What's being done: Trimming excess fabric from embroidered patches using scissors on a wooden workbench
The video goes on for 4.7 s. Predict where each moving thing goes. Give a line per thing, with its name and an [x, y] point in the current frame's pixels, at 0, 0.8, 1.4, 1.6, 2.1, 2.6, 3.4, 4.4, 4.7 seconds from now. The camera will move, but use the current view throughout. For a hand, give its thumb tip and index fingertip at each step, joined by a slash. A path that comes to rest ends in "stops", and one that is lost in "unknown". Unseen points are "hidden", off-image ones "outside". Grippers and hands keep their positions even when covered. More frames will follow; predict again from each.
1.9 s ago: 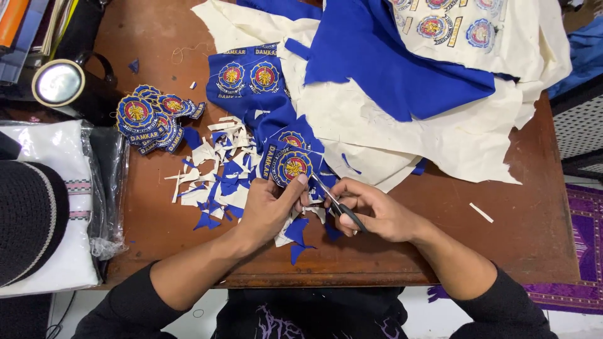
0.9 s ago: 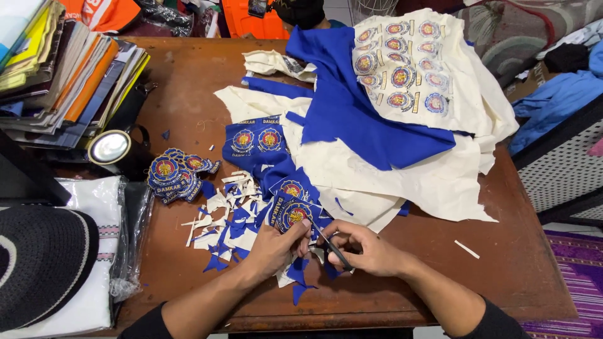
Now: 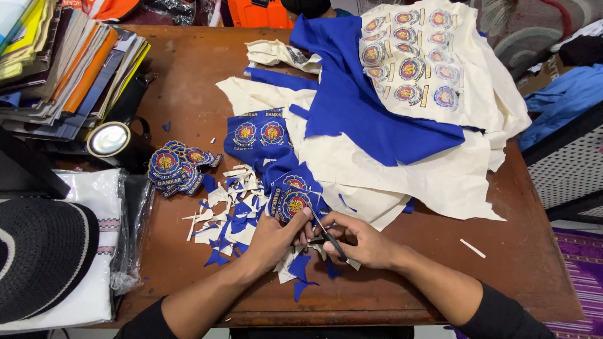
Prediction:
left hand: [309, 209]/[311, 232] [309, 210]/[304, 232] [314, 214]/[310, 235] [314, 216]/[310, 238] [315, 215]/[310, 238] [315, 217]/[309, 238] [318, 220]/[311, 239] [315, 215]/[312, 235] [314, 212]/[312, 231]

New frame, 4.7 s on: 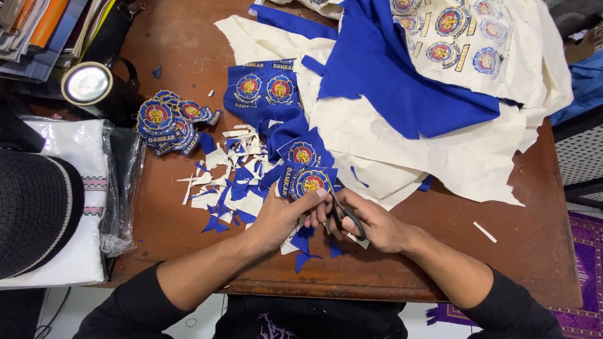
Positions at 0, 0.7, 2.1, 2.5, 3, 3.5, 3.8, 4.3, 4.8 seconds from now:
blue embroidered DAMKAR patch: [308, 184] [311, 191] [311, 197] [313, 196] [312, 196] [311, 198] stops
left hand: [327, 188]/[323, 208] [330, 193]/[323, 220] [315, 179]/[308, 162] [331, 199]/[314, 161] [324, 197]/[319, 174] [323, 194]/[315, 176] [320, 194]/[313, 178] stops
right hand: [339, 221]/[322, 215] [349, 229]/[325, 222] [337, 234]/[327, 220] [336, 231]/[326, 217] [338, 233]/[325, 222] [348, 227]/[330, 220] [342, 226]/[328, 218] [343, 229]/[328, 218] [339, 235]/[326, 221]

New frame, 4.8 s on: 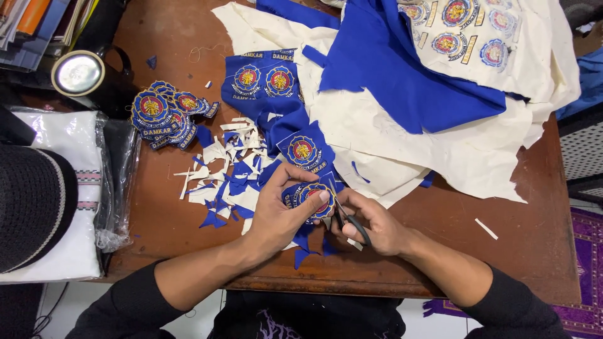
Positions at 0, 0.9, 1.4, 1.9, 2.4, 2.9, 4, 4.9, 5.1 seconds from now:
black-handled scissors: [344, 214] [344, 211] [344, 209] [344, 205] [347, 208] [349, 197] [350, 201] [348, 187] [349, 184]
blue embroidered DAMKAR patch: [310, 197] [309, 196] [309, 192] [314, 180] [314, 182] [316, 173] [316, 179] [314, 162] [316, 161]
left hand: [322, 192]/[311, 176] [322, 190]/[312, 176] [324, 188]/[314, 172] [327, 180]/[321, 177] [333, 193]/[329, 197] [332, 180]/[329, 188] [328, 177]/[328, 186] [321, 168]/[317, 181] [323, 166]/[319, 183]
right hand: [339, 232]/[326, 217] [342, 225]/[332, 219] [340, 220]/[330, 214] [335, 214]/[330, 199] [329, 214]/[330, 204] [333, 204]/[334, 200] [331, 208]/[329, 202] [333, 195]/[332, 192] [334, 191]/[333, 191]

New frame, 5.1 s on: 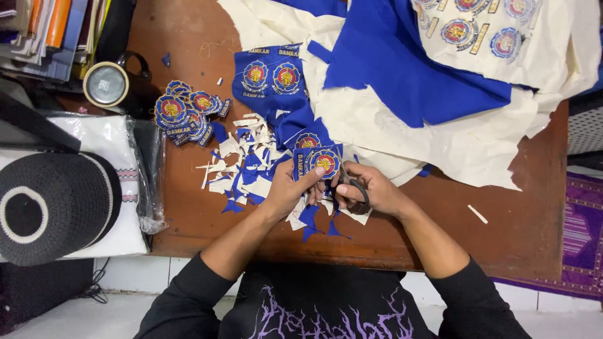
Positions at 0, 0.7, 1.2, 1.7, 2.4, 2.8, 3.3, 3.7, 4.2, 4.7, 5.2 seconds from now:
black-handled scissors: [348, 183] [352, 181] [353, 187] [351, 187] [352, 190] [350, 188] [350, 195] [349, 191] [353, 187] [351, 188] [347, 185]
left hand: [325, 168]/[321, 182] [331, 171]/[328, 188] [329, 171]/[325, 185] [324, 169]/[323, 179] [319, 159]/[320, 165] [333, 165]/[329, 172] [340, 169]/[332, 185] [339, 166]/[334, 186] [344, 162]/[336, 181] [346, 166]/[339, 184] [344, 164]/[334, 190]

